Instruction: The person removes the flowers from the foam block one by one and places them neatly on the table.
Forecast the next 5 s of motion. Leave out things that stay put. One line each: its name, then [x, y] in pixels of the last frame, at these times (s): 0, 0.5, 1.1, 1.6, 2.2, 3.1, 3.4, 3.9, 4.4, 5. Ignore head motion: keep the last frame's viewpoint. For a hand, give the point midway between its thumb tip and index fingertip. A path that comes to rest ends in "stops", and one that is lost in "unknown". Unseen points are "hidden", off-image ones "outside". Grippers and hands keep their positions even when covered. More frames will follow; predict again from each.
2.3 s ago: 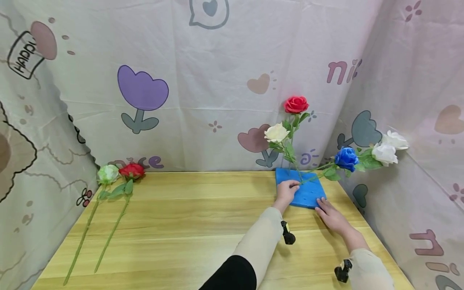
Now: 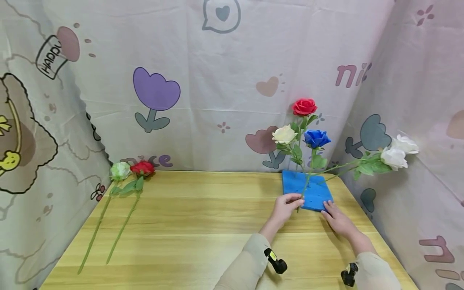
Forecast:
blue artificial rose: [312, 158] [296, 154] [274, 151] [256, 153] [239, 153] [208, 158] [198, 162] [181, 169] [166, 178] [159, 185]
left hand: [301, 200] [291, 201] [272, 200] [254, 200] [235, 199] [201, 201] [188, 204] [168, 211] [153, 217] [145, 217]

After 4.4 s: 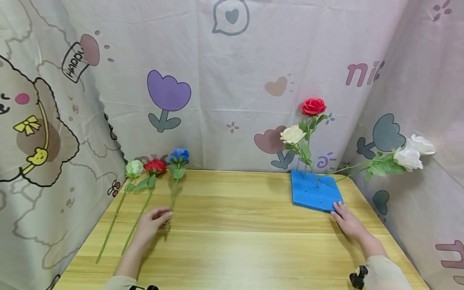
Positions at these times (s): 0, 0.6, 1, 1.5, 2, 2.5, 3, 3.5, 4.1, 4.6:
blue artificial rose: [177, 174] [170, 181] stops
left hand: [164, 212] [157, 212] [153, 211] [152, 211] [146, 208] [151, 196] [169, 180] [201, 169] [244, 168] [266, 170]

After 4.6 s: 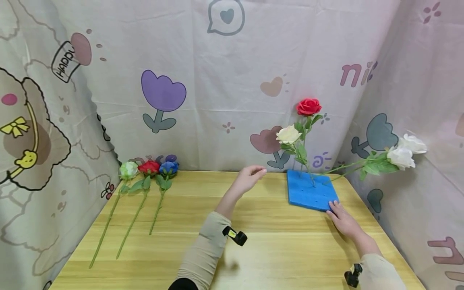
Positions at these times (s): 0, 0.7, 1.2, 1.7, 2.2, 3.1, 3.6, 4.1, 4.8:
cream artificial rose: [298, 151] [298, 151] [298, 151] [298, 151] [297, 151] [295, 160] [285, 154] stops
left hand: [263, 170] [288, 173] [299, 176] [306, 179] [310, 181] [311, 181] [308, 179] [306, 181] [307, 188]

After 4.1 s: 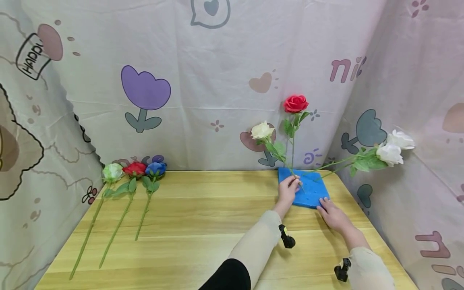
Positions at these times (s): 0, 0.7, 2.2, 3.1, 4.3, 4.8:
cream artificial rose: [275, 149] [276, 151] [246, 153] [218, 153] [183, 161] [176, 168]
left hand: [297, 180] [298, 187] [260, 197] [227, 199] [185, 205] [171, 210]

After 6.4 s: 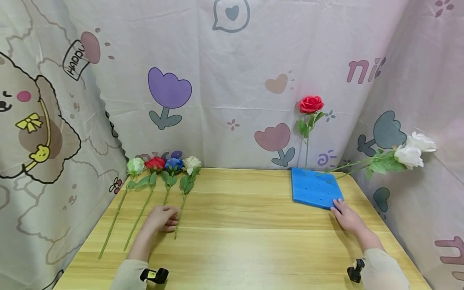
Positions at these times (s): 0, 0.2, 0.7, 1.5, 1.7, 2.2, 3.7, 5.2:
left hand: [171, 211] [170, 206] [184, 191] [221, 169] [230, 165] [249, 159] [294, 159] [303, 167]

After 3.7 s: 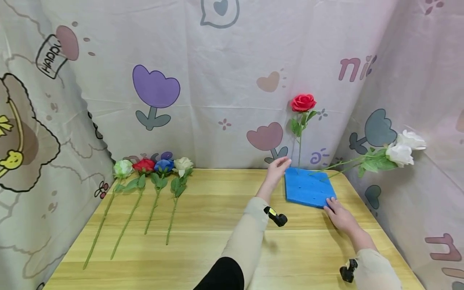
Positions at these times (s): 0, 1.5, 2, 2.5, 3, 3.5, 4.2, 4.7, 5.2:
red artificial rose: [301, 126] [303, 134] [306, 143] [295, 142] [284, 133] [283, 132] [278, 135] [268, 139] [262, 140]
left hand: [287, 159] [296, 166] [297, 168] [295, 167] [295, 165] [295, 170] [292, 176] [287, 182] [280, 188]

